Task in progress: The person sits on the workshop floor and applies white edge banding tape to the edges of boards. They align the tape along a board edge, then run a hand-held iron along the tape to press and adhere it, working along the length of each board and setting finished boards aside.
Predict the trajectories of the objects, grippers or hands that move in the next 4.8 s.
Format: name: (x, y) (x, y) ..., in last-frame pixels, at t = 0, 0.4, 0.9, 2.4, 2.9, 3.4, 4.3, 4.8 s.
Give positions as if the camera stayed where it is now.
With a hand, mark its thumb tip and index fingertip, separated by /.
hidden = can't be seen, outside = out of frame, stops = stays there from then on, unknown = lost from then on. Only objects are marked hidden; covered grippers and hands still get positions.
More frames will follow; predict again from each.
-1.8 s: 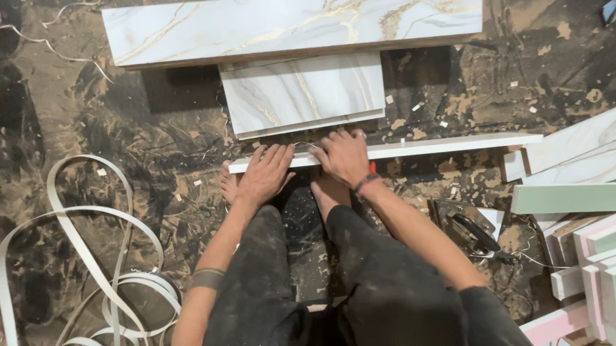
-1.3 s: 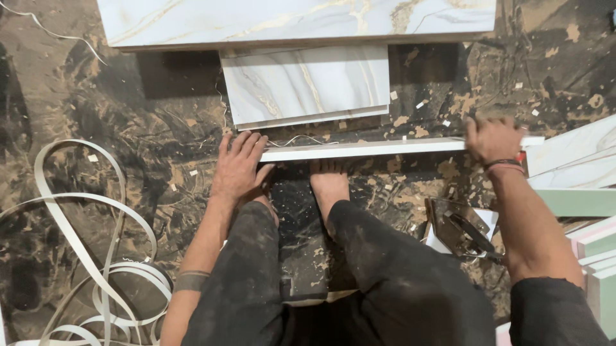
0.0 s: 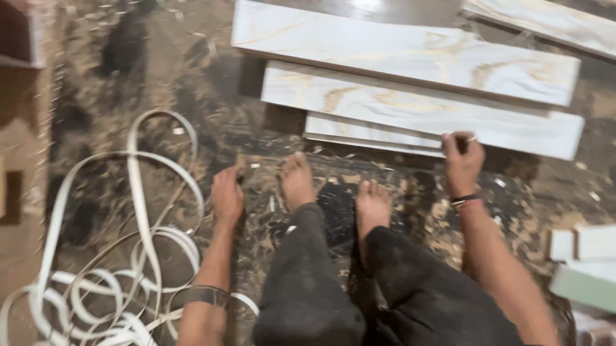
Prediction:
long marble-patterned board with thin gold veins: (405, 53) (349, 46) (387, 145) (311, 153) (318, 153) (315, 152) (304, 153) (300, 151)
long white edge banding tape: (135, 255) (135, 255) (110, 302) (174, 223) (198, 235) (205, 231) (193, 237) (183, 239)
metal clothes iron with black handle: (507, 284) (507, 284) (507, 284) (507, 284) (507, 284) (507, 284) (492, 272) (477, 181)
left hand: (240, 177)/(239, 161) (183, 205)/(178, 180) (216, 201)/(218, 195) (369, 171)/(372, 159) (367, 164)/(367, 155) (397, 175)/(411, 168) (395, 177)/(407, 171) (397, 173)/(404, 170)
right hand: (446, 131)/(450, 136) (379, 89)/(374, 73) (422, 168)/(413, 141) (387, 172)/(397, 150) (445, 179)/(444, 169) (455, 179)/(455, 170) (505, 256)/(504, 256) (486, 159)/(490, 165)

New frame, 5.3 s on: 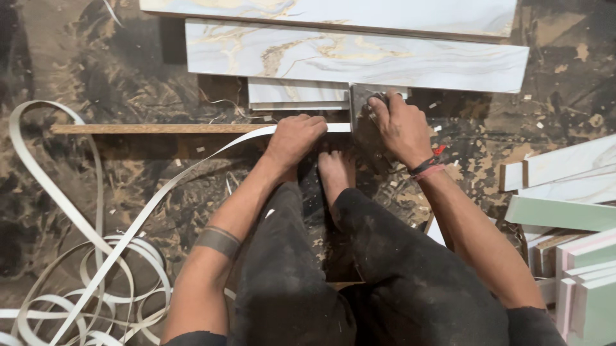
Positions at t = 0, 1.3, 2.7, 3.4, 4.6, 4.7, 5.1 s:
long marble-patterned board with thin gold veins: (226, 129) (225, 130) (306, 134) (305, 135) (316, 136) (314, 137) (310, 136)
long white edge banding tape: (101, 269) (82, 280) (101, 284) (143, 261) (96, 289) stops
metal clothes iron with black handle: (377, 123) (411, 129) (382, 124) (474, 132) (339, 131) (360, 129) (394, 136)
left hand: (318, 134)/(319, 132) (277, 133)/(273, 125) (307, 138)/(308, 132) (318, 139)/(317, 131) (283, 138)/(271, 126) (297, 140)/(287, 127) (274, 137)/(273, 127)
right hand: (374, 99)/(387, 102) (426, 102)/(430, 105) (386, 108)/(396, 103) (485, 100)/(488, 100) (339, 116)/(349, 107) (363, 119)/(369, 110) (403, 118)/(411, 117)

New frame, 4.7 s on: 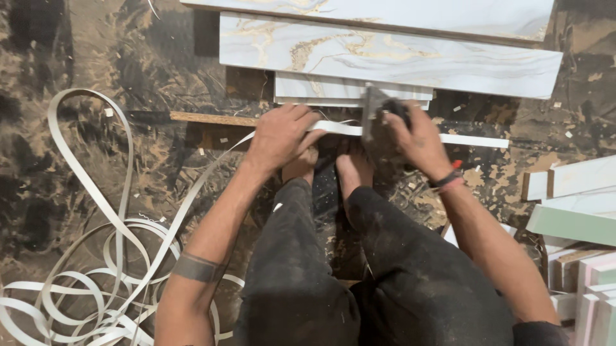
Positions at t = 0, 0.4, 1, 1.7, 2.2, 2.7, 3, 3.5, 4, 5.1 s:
long white edge banding tape: (125, 259) (126, 262) (122, 264) (169, 240) (181, 221) (179, 220) (170, 212) (145, 233) (169, 218) (168, 220)
metal clothes iron with black handle: (387, 125) (422, 133) (334, 123) (522, 142) (478, 234) stops
left hand: (323, 133)/(314, 120) (300, 130)/(298, 120) (294, 130)/(294, 121) (299, 130)/(300, 120) (307, 131)/(307, 119) (303, 130)/(305, 118) (298, 131)/(304, 117) (293, 134)/(299, 122) (295, 132)/(301, 119) (298, 132)/(302, 121)
right hand: (389, 116)/(396, 107) (430, 117)/(437, 117) (326, 109)/(339, 99) (547, 122)/(551, 123) (488, 224)/(497, 221) (477, 113)/(478, 124) (407, 112)/(413, 126) (307, 108)/(328, 119) (510, 92)/(490, 115) (503, 136)/(500, 139)

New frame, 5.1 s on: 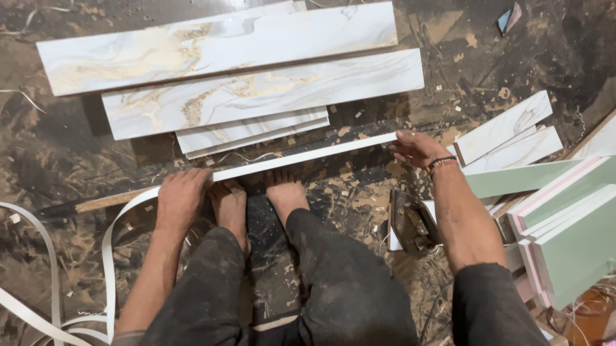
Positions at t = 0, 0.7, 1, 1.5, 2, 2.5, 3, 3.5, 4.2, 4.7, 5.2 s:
long marble-patterned board with thin gold veins: (241, 171) (237, 171) (236, 170) (237, 172) (241, 168) (244, 169) (252, 168) (245, 168) (257, 169) (352, 146) (345, 147)
long white edge banding tape: (82, 317) (79, 337) (81, 336) (84, 324) (79, 317) (76, 323) (48, 343) (72, 316) (63, 334) (51, 343) (75, 340)
left hand: (207, 182)/(208, 172) (206, 183)/(207, 173) (207, 182)/(207, 173) (208, 182)/(207, 173) (205, 179)/(207, 169) (201, 182)/(206, 170) (201, 185)/(204, 177) (204, 183)/(205, 174) (206, 189)/(206, 172) (236, 178)/(233, 169) (229, 177)/(226, 167)
right hand: (395, 129)/(395, 132) (390, 134)/(400, 133) (397, 130)/(397, 130) (383, 147)/(380, 140) (367, 105)/(372, 123) (240, 159)/(254, 151) (247, 156)/(271, 160) (340, 122)/(352, 132) (262, 169)/(254, 160) (368, 150)/(369, 134) (421, 204)/(420, 205)

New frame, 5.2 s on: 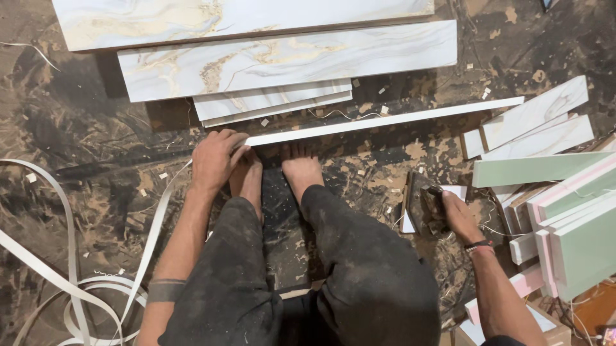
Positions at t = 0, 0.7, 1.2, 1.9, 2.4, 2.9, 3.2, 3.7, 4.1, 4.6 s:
long marble-patterned board with thin gold veins: (371, 123) (360, 125) (358, 127) (346, 130) (349, 131) (343, 134) (341, 136) (332, 134) (333, 134) (342, 132)
long white edge banding tape: (96, 298) (82, 312) (60, 342) (64, 335) outside outside outside outside outside outside
metal clothes iron with black handle: (427, 204) (396, 120) (310, 131) (391, 125) (301, 138) (245, 148) (239, 150) (320, 134) (366, 122) (276, 137)
left hand: (248, 148)/(245, 137) (247, 146)/(244, 138) (245, 146)/(242, 138) (244, 147)/(241, 139) (244, 148)/(241, 139) (225, 143)/(222, 144) (228, 147)/(224, 142) (229, 151)/(224, 146) (236, 152)/(231, 143) (229, 151)/(225, 146)
right hand: (442, 187)/(439, 189) (390, 133)/(403, 121) (301, 142)/(317, 126) (388, 116)/(400, 108) (295, 117)/(313, 115) (238, 125)/(254, 128) (235, 127)/(249, 130) (331, 105)/(338, 108) (383, 92)/(389, 101) (277, 113)/(285, 112)

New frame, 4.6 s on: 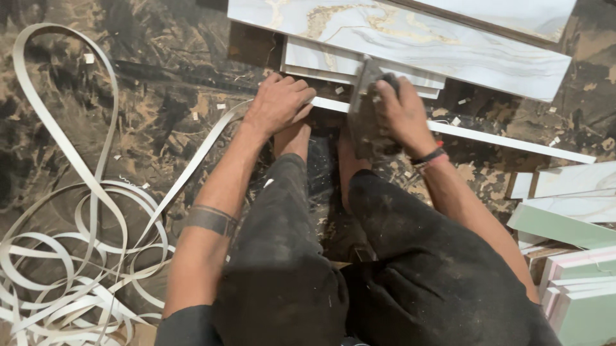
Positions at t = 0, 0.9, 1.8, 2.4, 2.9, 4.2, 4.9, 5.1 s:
long marble-patterned board with thin gold veins: (443, 128) (441, 132) (443, 135) (462, 135) (468, 130) (472, 123) (458, 127) (463, 130)
long white edge banding tape: (106, 240) (87, 257) (85, 266) (104, 220) stops
metal clothes iron with black handle: (373, 109) (331, 103) (331, 106) (340, 105) (462, 128) hidden hidden hidden
left hand: (310, 106)/(308, 99) (308, 96)/(301, 94) (295, 103)/(296, 106) (286, 104)/(292, 80) (324, 108)/(326, 97) (316, 107)/(315, 97) (348, 114)/(365, 92) (316, 117)/(321, 97)
right hand: (382, 84)/(384, 86) (331, 75)/(338, 84) (331, 77)/(341, 85) (340, 82)/(351, 89) (482, 106)/(483, 112) (366, 91)/(378, 105) (403, 100)/(403, 106) (383, 98)/(389, 106)

